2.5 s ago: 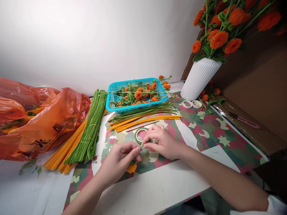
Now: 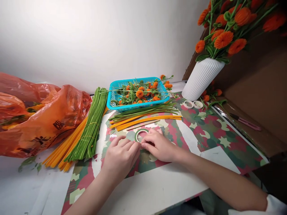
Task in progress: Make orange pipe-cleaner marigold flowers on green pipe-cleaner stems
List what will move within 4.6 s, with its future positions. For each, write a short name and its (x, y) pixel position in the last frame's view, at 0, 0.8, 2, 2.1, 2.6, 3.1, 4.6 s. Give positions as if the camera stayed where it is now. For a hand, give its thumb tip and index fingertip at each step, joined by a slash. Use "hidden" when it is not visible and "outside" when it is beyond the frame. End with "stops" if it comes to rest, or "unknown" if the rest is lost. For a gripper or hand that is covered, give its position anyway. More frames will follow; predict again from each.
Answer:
orange pipe-cleaner flower with green stem: hidden hidden hidden hidden (136, 143) (142, 136) (144, 139)
left hand: (138, 145)/(137, 150) (135, 140)/(142, 139) (135, 109)/(136, 111) (135, 111)/(135, 113) (129, 125)/(130, 123) (127, 131)/(128, 131) (138, 141)/(141, 144)
right hand: (142, 144)/(145, 151) (141, 140)/(142, 147) (145, 134)/(142, 139) (145, 134)/(139, 136) (148, 133)/(141, 135) (143, 141)/(142, 132) (146, 144)/(146, 138)

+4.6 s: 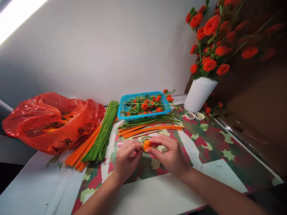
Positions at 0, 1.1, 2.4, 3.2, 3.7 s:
orange pipe-cleaner flower with green stem: (146, 145) (146, 143) (147, 152) (143, 145) (144, 144)
left hand: (141, 147)/(144, 150) (145, 151)/(145, 153) (146, 152)/(145, 153) (143, 150)/(142, 142) (144, 149)/(143, 148)
right hand: (147, 149)/(148, 143) (150, 145)/(147, 142) (149, 150)/(146, 151) (150, 146)/(146, 149) (151, 146)/(151, 152)

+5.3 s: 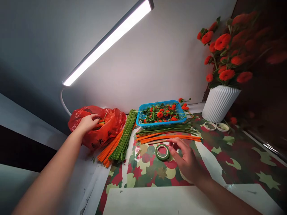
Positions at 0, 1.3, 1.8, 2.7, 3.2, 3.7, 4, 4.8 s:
orange pipe cleaner: hidden (164, 131) (170, 136) (186, 134) (168, 137) (164, 171) (129, 160) (129, 174)
orange pipe cleaner: hidden (166, 132) (171, 137) (187, 134) (169, 138) (167, 172) (211, 168) (192, 162)
orange pipe cleaner: hidden hidden (169, 135) (156, 128) (164, 141) stops
left hand: (103, 121)/(104, 121) (147, 129)/(145, 131) (152, 131)/(151, 130) (159, 129)/(159, 133) (163, 123)/(166, 126) (171, 146)/(172, 158) (144, 136)/(148, 133) (156, 154)/(158, 154)
right hand: (170, 146)/(165, 143) (175, 141)/(171, 137) (174, 138)/(171, 138) (183, 129)/(182, 134) (169, 144)/(170, 149) (169, 140)/(169, 145) (193, 125)/(192, 128) (163, 156)/(162, 161)

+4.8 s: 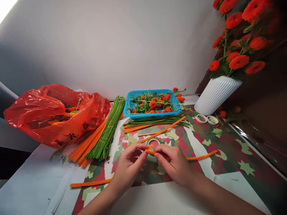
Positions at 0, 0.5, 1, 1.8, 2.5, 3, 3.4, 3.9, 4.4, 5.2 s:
orange pipe cleaner: (112, 179) (103, 186) (104, 188) (111, 165) (109, 165) (114, 162) (113, 163) (111, 168) (112, 170) (113, 167)
orange pipe cleaner: (188, 159) (187, 159) (186, 159) (191, 162) (187, 163) (190, 158) (189, 157) (190, 153) (192, 160) (189, 156)
left hand: (148, 152)/(149, 150) (150, 153)/(149, 156) (150, 154)/(151, 155) (150, 162)/(154, 166) (150, 176)/(158, 173) (151, 166)/(153, 170) (152, 162)/(152, 162) (153, 164)/(151, 172) (149, 166)/(155, 165) (149, 166)/(153, 168)
right hand: (156, 153)/(154, 158) (155, 155)/(154, 160) (156, 157)/(155, 164) (155, 166)/(159, 167) (155, 163)/(159, 170) (157, 159)/(159, 164) (159, 159)/(160, 164) (159, 161)/(158, 167) (156, 161)/(159, 167) (158, 161)/(156, 168)

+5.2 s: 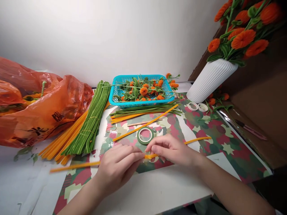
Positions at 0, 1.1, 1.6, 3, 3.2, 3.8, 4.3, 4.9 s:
orange pipe cleaner: (96, 164) (98, 165) (96, 162) (94, 208) (94, 207) (85, 190) (94, 173) (91, 188)
orange pipe cleaner: (182, 145) (182, 145) (181, 145) (178, 146) (177, 144) (177, 142) (178, 143) (178, 140)
left hand: (139, 158)/(145, 159) (139, 155)/(145, 154) (137, 154)/(144, 153) (146, 178)/(142, 183) (144, 175)/(140, 181) (140, 160)/(142, 161) (141, 159)/(141, 164) (145, 158)/(140, 171)
right hand: (150, 152)/(147, 158) (149, 154)/(154, 161) (149, 154)/(152, 163) (151, 168)/(150, 178) (150, 166)/(150, 174) (149, 158)/(152, 166) (150, 156)/(149, 164) (149, 154)/(148, 160)

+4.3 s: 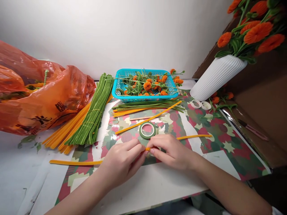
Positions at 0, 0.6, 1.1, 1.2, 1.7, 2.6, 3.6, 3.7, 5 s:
orange pipe cleaner: (96, 163) (94, 177) (91, 174) (90, 172) (93, 171) (155, 142) (166, 133) stops
orange pipe cleaner: (180, 138) (180, 135) (181, 135) (181, 135) (181, 136) (232, 126) (232, 130) (231, 130) (234, 130)
thin wooden stick: (147, 118) (147, 118) (147, 118) (147, 118) (147, 118) (145, 117) (138, 112) (138, 111) (149, 118)
left hand: (143, 152)/(142, 157) (147, 151)/(141, 164) (141, 149)/(143, 149) (140, 150)/(143, 150) (143, 151)/(139, 158) (132, 120)/(135, 117) (137, 124)/(137, 125) (135, 124)/(136, 123) (136, 129)/(136, 135)
right hand: (152, 150)/(150, 157) (151, 148)/(150, 153) (151, 148)/(148, 148) (149, 147)/(149, 150) (152, 150)/(158, 155) (151, 137)/(149, 139) (155, 131)/(155, 137) (155, 132)/(156, 138) (155, 135)/(155, 142)

